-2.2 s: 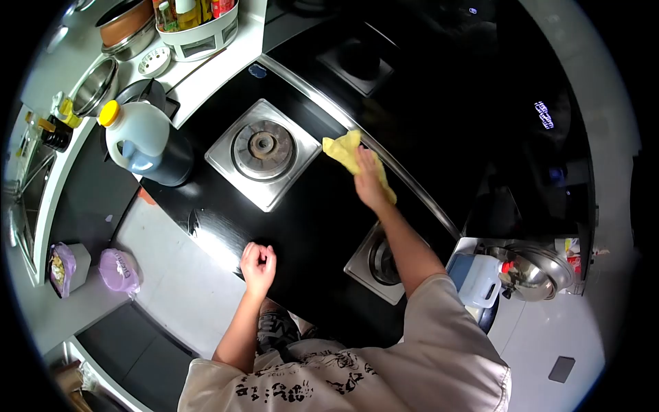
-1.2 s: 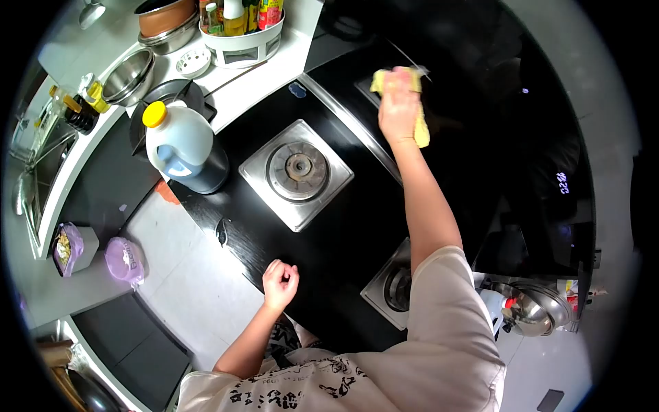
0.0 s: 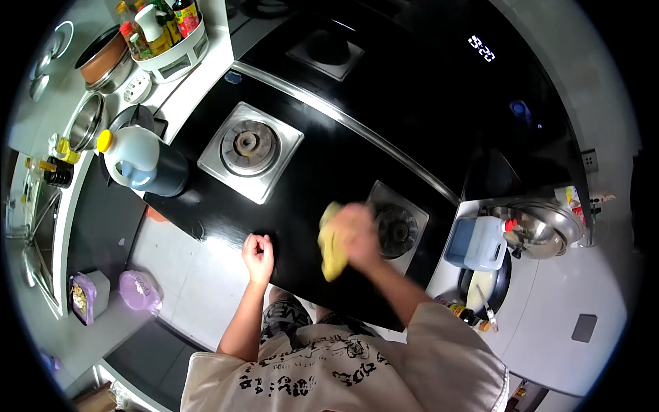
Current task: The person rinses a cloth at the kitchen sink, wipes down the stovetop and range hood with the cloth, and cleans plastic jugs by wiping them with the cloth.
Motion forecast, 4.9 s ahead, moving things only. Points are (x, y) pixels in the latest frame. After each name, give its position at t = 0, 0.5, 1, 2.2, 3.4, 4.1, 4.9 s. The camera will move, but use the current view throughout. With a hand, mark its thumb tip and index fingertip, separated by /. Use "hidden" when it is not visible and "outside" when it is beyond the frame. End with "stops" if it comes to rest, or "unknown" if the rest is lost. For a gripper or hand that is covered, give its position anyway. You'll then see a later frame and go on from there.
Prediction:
yellow cleaning cloth: (333, 242) (380, 123) (346, 158) (391, 136) (252, 295) (436, 151) (264, 317)
left hand: (266, 237)/(264, 247) (266, 237)/(264, 247) (268, 237)/(264, 248) (220, 224)/(214, 236) (230, 259)/(227, 270) (227, 258)/(224, 268) (223, 265)/(219, 277)
right hand: (342, 236)/(335, 224) (370, 136)/(371, 122) (340, 170)/(341, 169) (390, 149)/(401, 139) (264, 284)/(263, 278) (421, 149)/(433, 146) (267, 312)/(263, 303)

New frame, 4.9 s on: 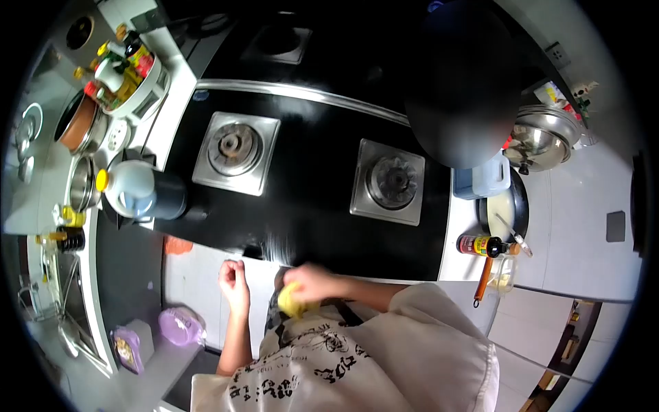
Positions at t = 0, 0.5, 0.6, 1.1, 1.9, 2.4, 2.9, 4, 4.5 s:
yellow cleaning cloth: (292, 300) (344, 124) (288, 184) (334, 166) (242, 208) (168, 182) (185, 98) (187, 89) (206, 72)
large plastic jug with yellow cap: (141, 191) (141, 191) (141, 191) (141, 191) (139, 190) (112, 259) (112, 259) (120, 249) (123, 240)
left hand: (239, 260)/(239, 272) (246, 273)/(245, 283) (241, 274)/(241, 285) (229, 280)/(232, 289) (128, 201)/(132, 201) (101, 281)/(100, 267) (101, 290)/(102, 279) (113, 273)/(113, 263) (117, 261)/(116, 254)
right hand: (294, 293)/(288, 286) (330, 133)/(342, 116) (289, 207)/(291, 184) (329, 172)/(335, 154) (242, 225)/(248, 204) (169, 197)/(169, 183) (181, 105)/(185, 94) (182, 97)/(191, 83) (197, 80)/(209, 71)

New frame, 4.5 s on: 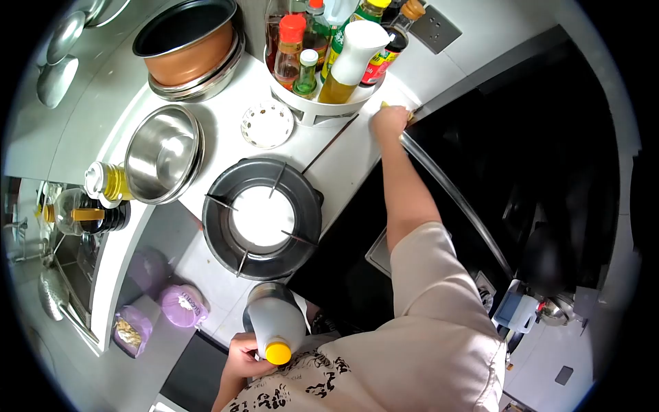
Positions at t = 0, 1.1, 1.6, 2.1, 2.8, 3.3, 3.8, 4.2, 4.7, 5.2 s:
yellow cleaning cloth: (395, 110) (295, 309) (289, 295) (324, 280) (357, 291) (465, 357) (468, 299) (453, 367) (502, 372) (509, 362)
large plastic jug with yellow cap: (275, 320) (241, 361) (250, 366) (275, 364) (347, 305) (357, 302) (365, 312) (351, 300) stops
left hand: (283, 360)/(279, 349) (247, 389)/(244, 382) (254, 393)/(251, 388) (273, 392)/(271, 387) (355, 333)/(353, 335) (370, 328)/(365, 324) (376, 349)/(353, 351) (369, 342)/(342, 357) (477, 392)/(506, 368) (530, 362)/(528, 360)
right hand: (381, 110)/(397, 110) (302, 315)/(301, 303) (293, 303)/(291, 286) (321, 296)/(325, 281) (338, 309)/(346, 297) (459, 355)/(469, 353) (456, 306)/(468, 298) (449, 369)/(456, 365) (508, 380)/(505, 374) (508, 358)/(529, 347)

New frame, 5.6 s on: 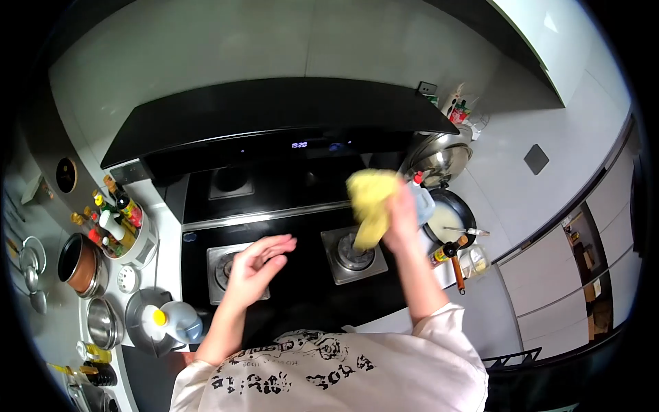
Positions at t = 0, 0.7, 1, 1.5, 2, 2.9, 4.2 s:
yellow cleaning cloth: (372, 203) (408, 108) (276, 109) (234, 109) (441, 112) (105, 151) (188, 138)
left hand: (284, 259)/(288, 238) (260, 266)/(266, 263) (246, 276)/(253, 273) (235, 287)/(240, 284) (269, 283)/(273, 279) (144, 356)/(151, 354) (163, 324)/(166, 330)
right hand: (382, 197)/(380, 177) (413, 107)/(416, 107) (268, 121)/(274, 117) (241, 113)/(250, 80) (442, 109)/(446, 108) (104, 166)/(106, 160) (196, 159)/(185, 139)

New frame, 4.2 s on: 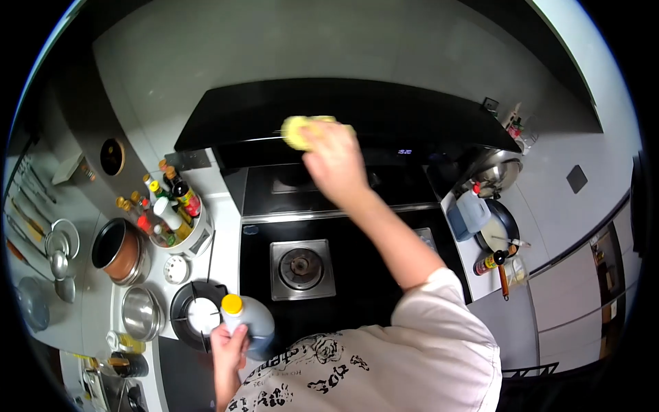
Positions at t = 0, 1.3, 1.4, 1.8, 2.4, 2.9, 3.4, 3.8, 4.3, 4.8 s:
yellow cleaning cloth: (306, 131) (318, 164) (312, 194) (326, 200) (275, 252) (216, 262) (236, 287) (246, 302) (268, 317) (270, 321)
large plastic jug with yellow cap: (248, 323) (227, 185) (205, 200) (184, 236) (207, 259) (221, 282) (202, 270) (213, 302) (244, 305) (255, 311)
left hand: (243, 325)/(245, 331) (42, 202)/(114, 277) (40, 222)/(101, 280) (50, 300)/(104, 334) (152, 289)/(195, 309) (165, 286)/(225, 240) (197, 284)/(220, 244) (228, 307)/(231, 289) (257, 315)/(258, 313) (271, 337)/(265, 327)
right hand: (312, 154)/(303, 131) (326, 189)/(301, 173) (308, 215)/(285, 202) (331, 217)/(312, 191) (283, 249)/(269, 232) (236, 278)/(211, 261) (231, 279)/(224, 233) (236, 291)/(229, 269) (266, 311)/(260, 296) (261, 321)/(262, 296)

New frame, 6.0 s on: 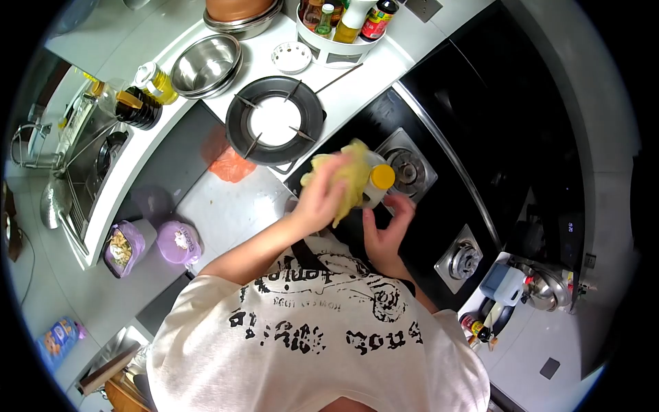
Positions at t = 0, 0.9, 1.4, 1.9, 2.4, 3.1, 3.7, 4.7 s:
yellow cleaning cloth: (345, 179) (354, 180) (329, 191) (378, 229) (392, 190) (382, 217) (329, 216) (406, 230)
large plastic jug with yellow cap: (367, 180) (373, 178) (359, 168) (362, 171) (362, 171) (362, 171) (362, 171) (460, 231)
left hand: (344, 183)/(347, 151) (352, 155)/(367, 150) (321, 171)/(322, 172) (364, 211)/(362, 192) (334, 196)/(335, 186) (324, 195)/(326, 168) (320, 202)/(334, 178) (483, 303)/(460, 300)
right hand: (369, 212)/(387, 198) (366, 200)/(366, 186) (369, 187)/(371, 175) (388, 219)/(393, 210) (383, 196)/(396, 181) (376, 227)/(385, 210) (330, 236)/(340, 212) (429, 200)/(414, 179)

